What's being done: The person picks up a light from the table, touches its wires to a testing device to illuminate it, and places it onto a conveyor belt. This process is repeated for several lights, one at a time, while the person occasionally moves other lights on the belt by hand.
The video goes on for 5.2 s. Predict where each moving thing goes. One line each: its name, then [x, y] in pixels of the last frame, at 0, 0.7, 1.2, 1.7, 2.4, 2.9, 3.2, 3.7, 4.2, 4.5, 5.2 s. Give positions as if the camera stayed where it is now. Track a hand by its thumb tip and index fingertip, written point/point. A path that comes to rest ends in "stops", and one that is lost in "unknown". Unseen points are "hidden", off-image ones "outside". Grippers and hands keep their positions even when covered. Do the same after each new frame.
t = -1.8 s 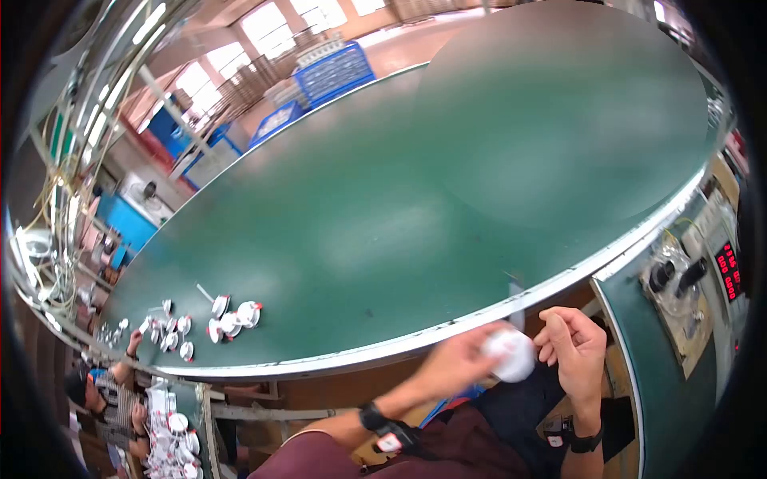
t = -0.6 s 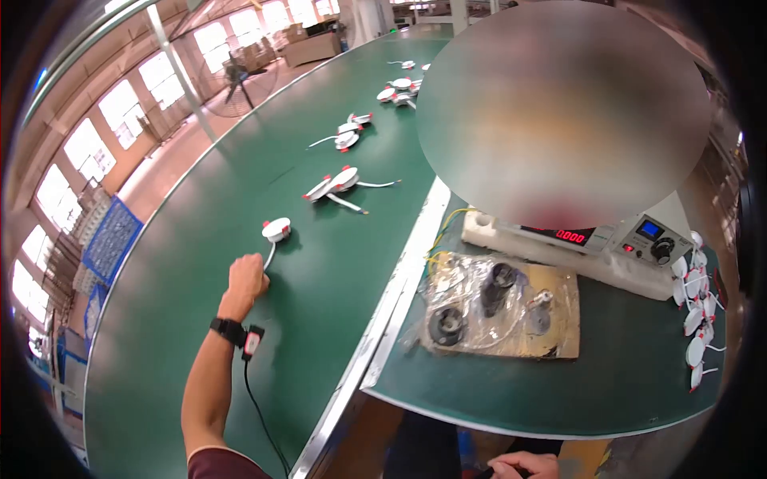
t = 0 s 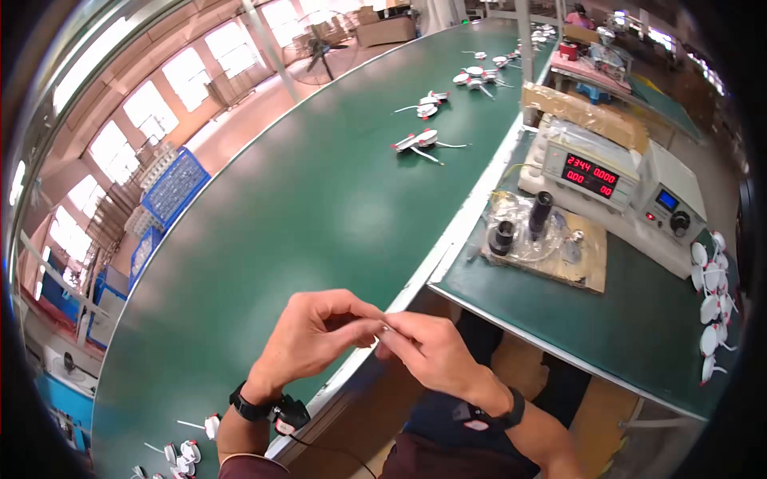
white round downlight with red clips: [424, 228] [578, 388] [600, 348] [602, 305] [603, 303] [603, 306] [604, 305] hidden hidden hidden hidden
white round downlight with red clips: [707, 369] [707, 369] [707, 369] [707, 369] [707, 369] [707, 369] [707, 369] [707, 369] [670, 379] [621, 386] [564, 390]
left hand: [374, 321]/[379, 319] [551, 370]/[557, 349] [605, 354]/[613, 339] [611, 303]/[617, 293] stops
right hand: [384, 337]/[377, 320] [578, 342]/[567, 342] [602, 281]/[595, 293] [591, 253]/[591, 264] stops

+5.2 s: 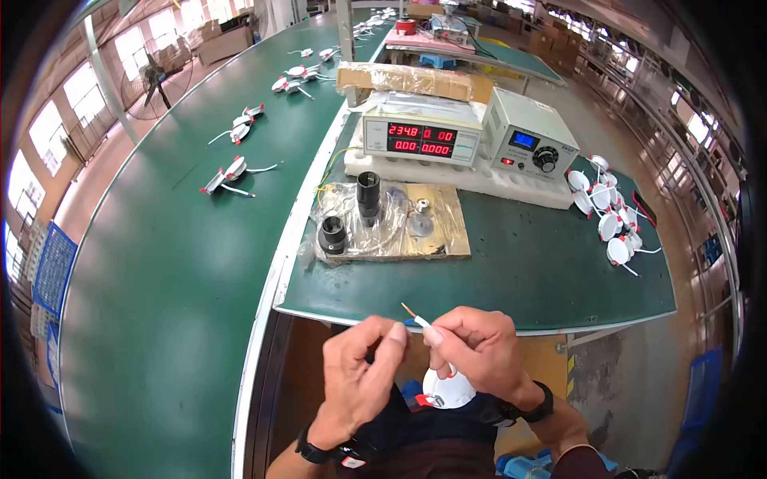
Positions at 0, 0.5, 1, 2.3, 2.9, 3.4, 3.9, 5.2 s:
white round downlight with red clips: [448, 387] [475, 318] [470, 273] [471, 274] [470, 275] [469, 274] [322, 340] hidden
white round downlight with red clips: [215, 182] [215, 182] [215, 182] [215, 182] [215, 182] [215, 182] [215, 182] [235, 273]
left hand: [399, 330]/[405, 339] [486, 323]/[489, 298] [480, 266]/[487, 255] [481, 263]/[485, 253] [480, 264]/[485, 254] [474, 270]/[482, 255] [314, 329]/[324, 319] [219, 257]/[218, 248]
right hand: [435, 334]/[428, 338] [448, 250]/[448, 261] [440, 220]/[442, 230] [444, 221]/[445, 232] [442, 221]/[446, 229] [442, 220]/[445, 228] [412, 251]/[424, 273] [331, 315]/[327, 295]

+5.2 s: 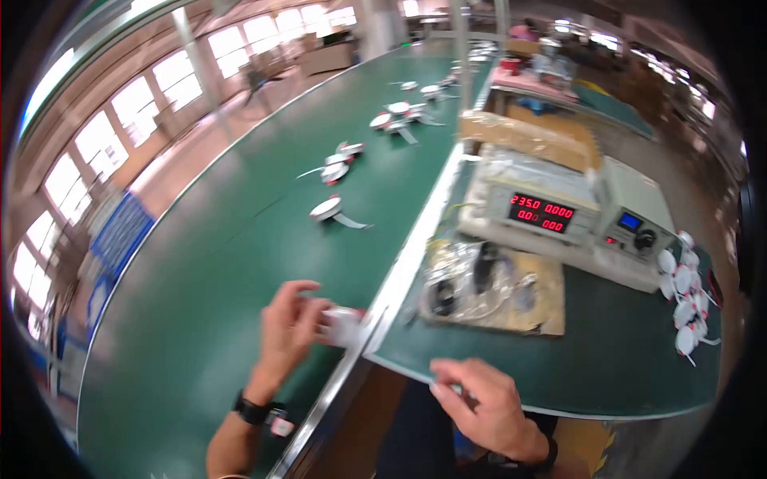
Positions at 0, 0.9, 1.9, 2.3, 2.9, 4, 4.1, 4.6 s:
white round downlight with red clips: [340, 326] [487, 465] [557, 355] [557, 354] [552, 355] [165, 476] stops
white round downlight with red clips: [326, 208] [326, 208] [326, 208] [326, 208] [326, 208] [326, 208] [326, 208] [353, 353]
left hand: [324, 304]/[323, 294] [465, 414]/[470, 409] [572, 354]/[577, 337] [575, 350]/[579, 338] [575, 351]/[578, 338] [307, 293]/[310, 274] [339, 265]/[345, 250] [340, 324]/[346, 324]
right hand: [437, 392]/[438, 374] [490, 406]/[482, 416] [542, 299]/[544, 308] [543, 300]/[544, 307] [544, 301]/[545, 308] [533, 372]/[539, 374] [541, 381]/[545, 384] [419, 384]/[424, 353]

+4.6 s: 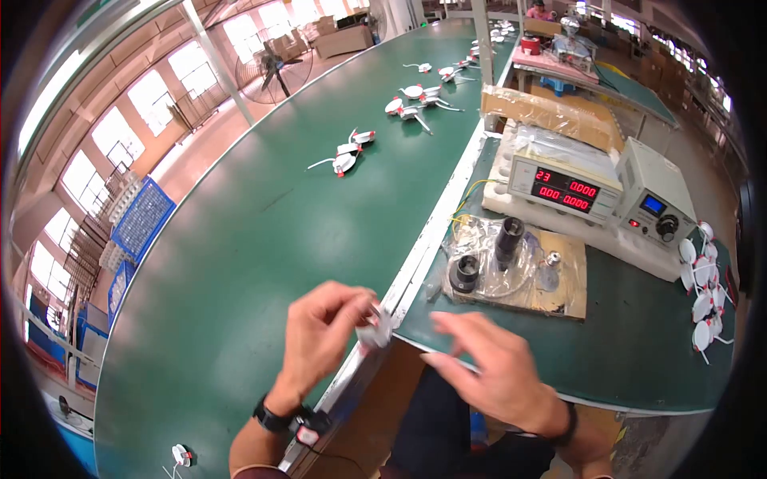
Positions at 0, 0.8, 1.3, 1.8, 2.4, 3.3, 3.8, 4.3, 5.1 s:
white round downlight with red clips: [374, 327] [559, 443] [596, 389] [601, 338] [610, 344] outside stops
white round downlight with red clips: [349, 148] [349, 148] [349, 148] [349, 148] [349, 148] [349, 148] hidden hidden [376, 268]
white round downlight with red clips: [363, 138] [363, 138] [363, 138] [363, 138] [363, 138] [363, 138] [363, 138] [376, 164] [410, 242]
left hand: [362, 297]/[368, 298] [505, 392]/[512, 383] [581, 390]/[589, 365] [592, 339]/[598, 321] [594, 337]/[599, 321] [228, 350]/[217, 345] unknown
right hand: [440, 360]/[447, 328] [535, 383]/[522, 382] [573, 312]/[567, 321] [570, 282]/[568, 293] [571, 282]/[569, 291] [523, 396]/[517, 398] unknown

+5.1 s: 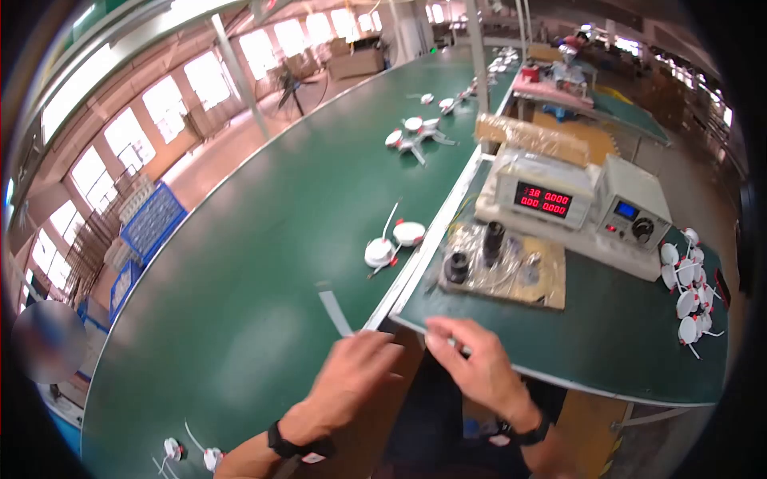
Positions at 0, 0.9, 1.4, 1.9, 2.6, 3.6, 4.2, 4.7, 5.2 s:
white round downlight with red clips: hidden [584, 418] [563, 400] [567, 366] [570, 298] [569, 299] [224, 430] stops
white round downlight with red clips: [380, 253] [380, 253] [380, 253] [380, 253] [380, 253] [380, 253] [361, 272] [352, 364] [507, 412]
left hand: [390, 375]/[395, 351] [509, 345]/[505, 357] [507, 358]/[507, 361] [555, 387]/[564, 366] [571, 319]/[577, 307] [563, 314]/[568, 309] [207, 415]/[201, 418] [276, 350]/[277, 340] [457, 343]/[460, 343]
right hand: [435, 342]/[435, 329] [519, 388]/[511, 381] [531, 371]/[521, 374] [559, 319]/[548, 325] [546, 273]/[547, 285] [542, 271]/[544, 283] [360, 260]/[373, 254] [320, 333]/[327, 339] [482, 372]/[477, 378]

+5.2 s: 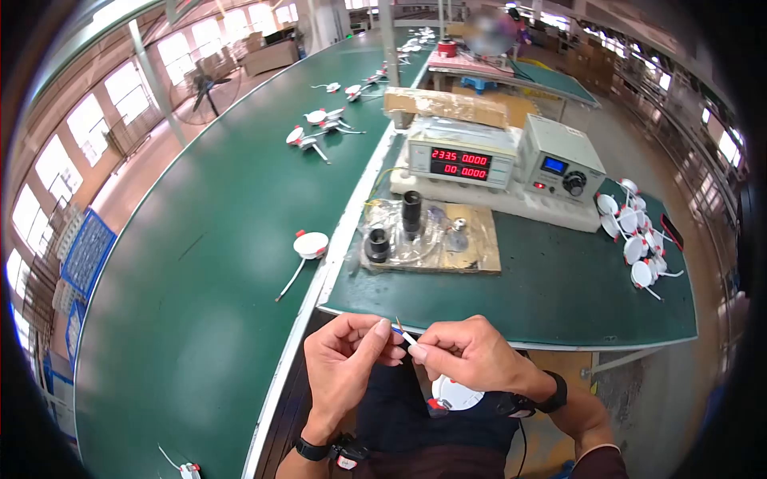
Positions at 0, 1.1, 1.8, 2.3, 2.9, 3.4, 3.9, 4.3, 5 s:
white round downlight with red clips: [457, 390] [503, 280] [507, 276] [280, 341] [191, 432] [269, 403] [511, 319] [510, 271] [509, 271]
white round downlight with red clips: [312, 244] [312, 244] [312, 244] [312, 244] [299, 260] [299, 268] stops
left hand: [382, 325]/[387, 324] [510, 276]/[517, 269] [513, 266]/[518, 259] [278, 330]/[286, 326] [181, 420]/[190, 417] [267, 382]/[278, 380] [515, 314]/[524, 307] [517, 257]/[522, 258] [513, 262]/[522, 257]
right hand: [417, 352]/[415, 359] [470, 238]/[476, 250] [475, 237]/[479, 247] [361, 284]/[371, 282] [286, 292]/[284, 291] [260, 348]/[261, 343] [482, 259]/[478, 275] [473, 238]/[476, 250] [475, 242]/[479, 246]

